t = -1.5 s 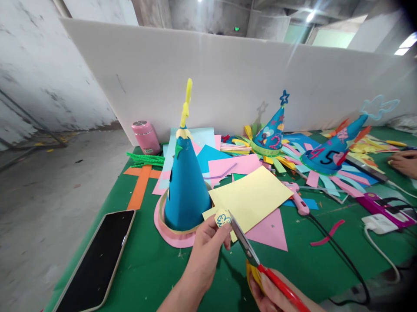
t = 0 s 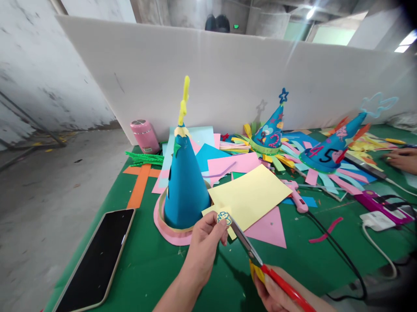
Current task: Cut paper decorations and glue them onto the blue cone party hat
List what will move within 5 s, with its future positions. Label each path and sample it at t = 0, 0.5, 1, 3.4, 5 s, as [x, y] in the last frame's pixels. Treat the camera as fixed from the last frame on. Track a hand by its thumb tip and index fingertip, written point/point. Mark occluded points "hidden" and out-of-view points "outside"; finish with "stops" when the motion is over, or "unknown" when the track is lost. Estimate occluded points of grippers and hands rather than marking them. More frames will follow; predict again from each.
right hand: [268, 276]/[265, 297] [272, 285]/[269, 300] [269, 284]/[270, 301] unknown

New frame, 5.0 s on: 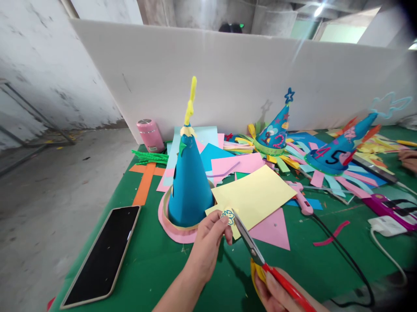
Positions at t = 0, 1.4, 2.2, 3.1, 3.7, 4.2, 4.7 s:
small yellow paper cutout with blue drawing: [228, 217] [229, 220] [228, 221] [227, 221] [230, 221] [232, 224] [232, 225]
left hand: [227, 216]/[229, 227] [232, 222]/[227, 233] [231, 223]/[225, 233] [230, 223]/[224, 234] [232, 221]/[231, 231] stops

